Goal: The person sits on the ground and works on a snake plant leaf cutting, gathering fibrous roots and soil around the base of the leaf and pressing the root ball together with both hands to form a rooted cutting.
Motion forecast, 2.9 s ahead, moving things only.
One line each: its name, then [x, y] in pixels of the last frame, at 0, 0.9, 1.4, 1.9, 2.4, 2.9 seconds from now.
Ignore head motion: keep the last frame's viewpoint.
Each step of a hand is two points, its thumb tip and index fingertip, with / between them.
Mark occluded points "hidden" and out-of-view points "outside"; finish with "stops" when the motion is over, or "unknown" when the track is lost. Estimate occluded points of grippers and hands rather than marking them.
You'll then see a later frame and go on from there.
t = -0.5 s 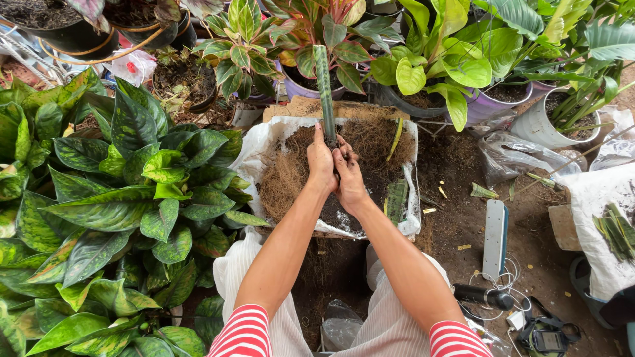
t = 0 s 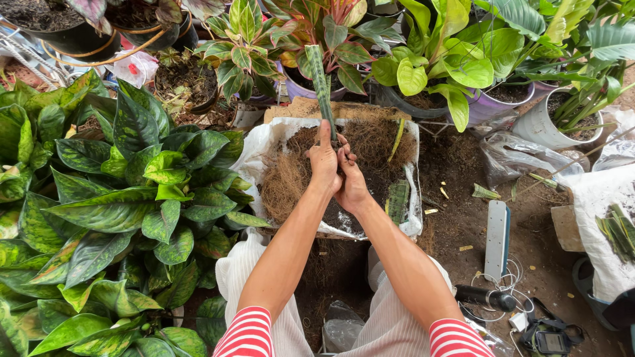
snake plant leaf cutting with root ball: [327, 116] [322, 115] [334, 113] [346, 112] [345, 110] [334, 112]
left hand: [322, 123]/[341, 140] [334, 122]/[339, 138] [351, 128]/[348, 144] [315, 122]/[342, 129] [322, 120]/[350, 136] [311, 121]/[341, 136]
right hand: [344, 149]/[334, 143] [341, 148]/[330, 139] [349, 147]/[340, 138] [347, 146]/[341, 135] [348, 147]/[344, 132] [339, 151]/[338, 133]

